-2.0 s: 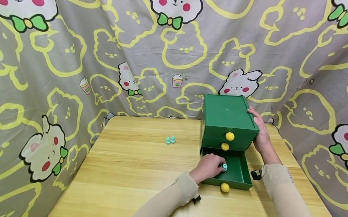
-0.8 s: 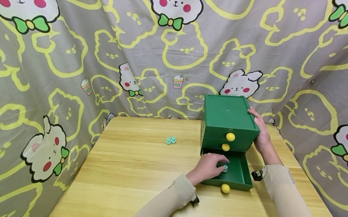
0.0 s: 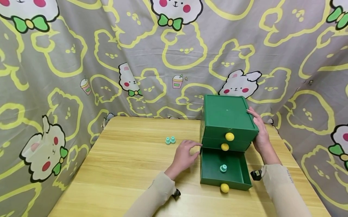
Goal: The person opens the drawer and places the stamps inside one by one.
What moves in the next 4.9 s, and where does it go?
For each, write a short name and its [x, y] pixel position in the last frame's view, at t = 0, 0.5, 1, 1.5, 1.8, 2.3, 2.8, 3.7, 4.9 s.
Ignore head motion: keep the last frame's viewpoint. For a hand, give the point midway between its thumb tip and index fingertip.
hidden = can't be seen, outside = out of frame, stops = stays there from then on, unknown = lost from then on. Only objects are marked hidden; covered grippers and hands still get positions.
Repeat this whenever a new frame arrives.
small teal stamp: [173, 140] [173, 140] [173, 140] [173, 140] [173, 140] [172, 138] [173, 139] [177, 135] [194, 147]
left hand: [202, 149] [191, 145] [187, 142] [186, 142] [186, 142] [176, 136] [176, 139] [180, 135] [198, 148]

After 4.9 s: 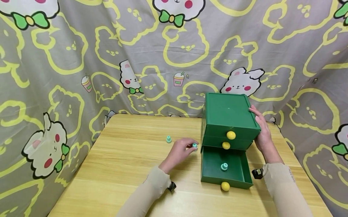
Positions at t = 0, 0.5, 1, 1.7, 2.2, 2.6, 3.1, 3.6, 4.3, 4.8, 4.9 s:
small teal stamp: [195, 146] [205, 152] [215, 156] [222, 157] [220, 159] stops
left hand: [199, 147] [209, 153] [219, 157] [226, 159] [225, 160] [225, 162] [225, 163] [225, 163] [215, 155] [181, 134] [177, 132]

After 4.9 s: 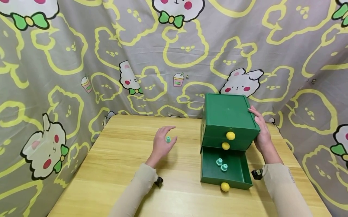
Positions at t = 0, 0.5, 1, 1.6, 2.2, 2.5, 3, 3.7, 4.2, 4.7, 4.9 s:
small teal stamp: [168, 139] [168, 139] [170, 141] [171, 140] [173, 140] [176, 140] [183, 143] [193, 148] [199, 151] [207, 156] [209, 157]
left hand: [177, 132] [169, 138] [171, 143] [172, 142] [175, 141] [178, 143] [186, 146] [196, 152] [201, 155] [210, 160] [212, 161]

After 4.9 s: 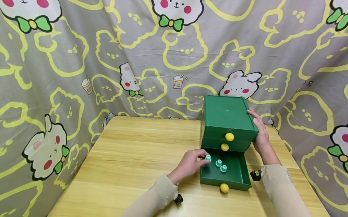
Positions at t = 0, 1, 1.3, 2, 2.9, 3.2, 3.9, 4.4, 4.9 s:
small teal stamp: [208, 158] [209, 160] [208, 161] [210, 164] stops
left hand: [211, 162] [211, 162] [211, 163] [213, 167] stops

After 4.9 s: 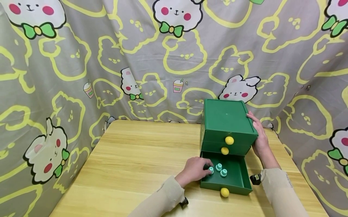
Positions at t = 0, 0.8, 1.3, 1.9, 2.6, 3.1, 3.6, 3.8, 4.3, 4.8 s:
small teal stamp: [210, 170] [210, 175] [211, 178] [212, 172] stops
left hand: [214, 171] [214, 172] [214, 171] [214, 168] [229, 193] [230, 200] [230, 198] [230, 197] [231, 196] [229, 194]

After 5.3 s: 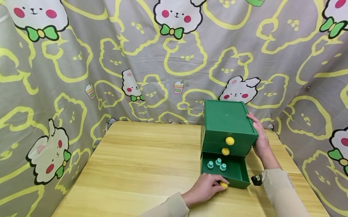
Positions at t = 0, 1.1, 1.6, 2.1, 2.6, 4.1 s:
green drawer with yellow knob: [225, 169] [224, 163] [224, 160] [223, 158] stops
left hand: [229, 189] [227, 176] [227, 172] [227, 168] [226, 165] [226, 163]

